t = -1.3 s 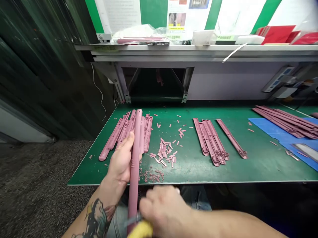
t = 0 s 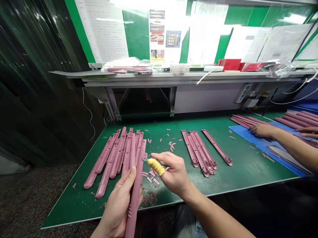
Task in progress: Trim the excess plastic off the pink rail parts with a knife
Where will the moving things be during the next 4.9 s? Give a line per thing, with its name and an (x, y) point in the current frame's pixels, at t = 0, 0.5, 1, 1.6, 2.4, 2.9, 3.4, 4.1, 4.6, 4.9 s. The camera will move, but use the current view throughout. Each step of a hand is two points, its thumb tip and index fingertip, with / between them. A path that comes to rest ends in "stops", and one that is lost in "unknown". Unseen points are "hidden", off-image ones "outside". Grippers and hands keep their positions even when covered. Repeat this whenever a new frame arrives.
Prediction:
small trimming knife: (149, 161) (150, 156) (147, 157) (146, 185) (144, 163) (145, 171) (170, 234) (162, 231) (141, 231) (133, 208)
pink plastic rail: (135, 195) (133, 194) (127, 191) (121, 187) (134, 195) (138, 205) (131, 201) outside outside outside
left hand: (137, 167)/(139, 176) (139, 172)/(137, 168) unknown
right hand: (154, 161)/(152, 154) (144, 166)/(148, 158) (144, 166)/(153, 165) (146, 195)/(141, 193) (138, 169)/(143, 177) (146, 177)/(152, 179) outside/(166, 237) (169, 237)/(170, 233) (146, 235)/(147, 231) (135, 213)/(131, 213)

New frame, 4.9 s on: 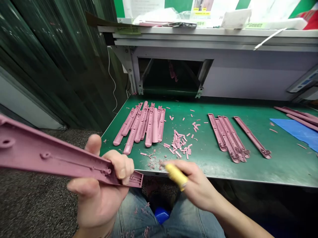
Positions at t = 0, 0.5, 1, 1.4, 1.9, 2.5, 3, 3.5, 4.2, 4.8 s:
small trimming knife: (165, 165) (190, 162) (208, 165) (197, 165) (187, 179) (188, 171) (195, 177) (191, 174) (163, 184) (165, 186)
pink plastic rail: (70, 162) (87, 152) (149, 157) (135, 153) (131, 145) (157, 182) (130, 172) (134, 150) (149, 160) (152, 159)
left hand: (73, 183)/(100, 139) (63, 160)/(98, 129) (168, 168)/(175, 150) (156, 169)/(174, 163) (163, 176)/(182, 172) (168, 191)/(178, 167) (159, 182)/(173, 165) (159, 177)/(180, 174) (154, 142)/(153, 148) (149, 142)/(159, 138)
right hand: (169, 170)/(162, 170) (170, 171)/(169, 166) (189, 176)/(184, 180) (204, 173)/(191, 171) (184, 177)/(193, 181) (187, 172)/(188, 171) (194, 187)/(186, 175) (192, 193)/(184, 185) (158, 230)/(167, 192) (165, 232)/(168, 193)

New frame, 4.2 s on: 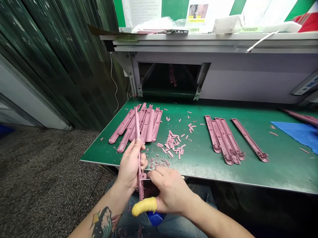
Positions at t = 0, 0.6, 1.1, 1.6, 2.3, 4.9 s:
small trimming knife: (149, 178) (150, 180) (163, 214) (158, 183) (212, 145) (177, 158)
pink plastic rail: (139, 155) (141, 155) (136, 156) (152, 152) (210, 131) hidden
pink plastic rail: (157, 125) (157, 125) (157, 125) (158, 123) (159, 120) (117, 140)
left hand: (142, 138)/(142, 144) (138, 138)/(148, 135) (137, 141)/(142, 138) (160, 140)/(156, 132) (168, 115)/(165, 113) (129, 153)/(152, 148)
right hand: (137, 219)/(153, 188) (142, 220)/(154, 188) (164, 209)/(144, 215) (161, 189)/(156, 179) (214, 149)/(213, 148) (171, 160)/(181, 160)

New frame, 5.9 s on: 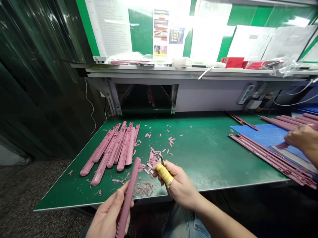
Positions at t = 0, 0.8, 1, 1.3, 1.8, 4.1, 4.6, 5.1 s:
small trimming knife: (163, 164) (143, 193) outside (151, 164) (149, 166) (154, 206) (156, 202) (166, 189)
pink plastic rail: (126, 208) (131, 213) (125, 190) (129, 198) (134, 214) hidden (59, 180) (112, 175)
left hand: (127, 190)/(130, 183) (136, 185)/(137, 178) (123, 154)/(128, 157) (138, 172)/(138, 165) (142, 182)/(139, 170) unknown
right hand: (160, 170)/(152, 169) (142, 193)/(150, 194) outside (140, 182)/(150, 172) (144, 173)/(154, 171) (141, 222)/(139, 211) (139, 209)/(140, 211) (142, 200)/(146, 200)

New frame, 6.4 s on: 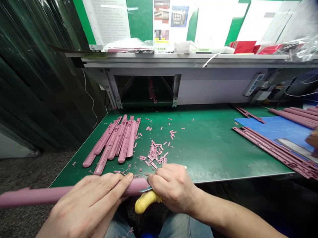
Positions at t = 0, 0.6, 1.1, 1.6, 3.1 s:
small trimming knife: (150, 188) (149, 185) (147, 178) (154, 176) (161, 96)
pink plastic rail: hidden (90, 210) (114, 206) (103, 200) (220, 137)
right hand: (152, 184)/(155, 189) (146, 184)/(151, 183) (143, 177)/(151, 179) (140, 180)/(148, 174) (154, 100)/(155, 101)

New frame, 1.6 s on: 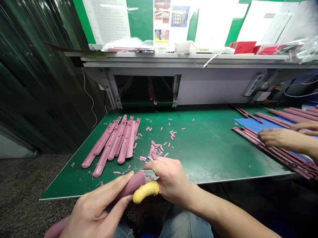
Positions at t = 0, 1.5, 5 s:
small trimming knife: (154, 177) (161, 96) (153, 179)
pink plastic rail: (102, 202) (221, 137) (221, 137)
right hand: (141, 182)/(148, 175) (154, 100)/(155, 101) (154, 175)/(159, 180)

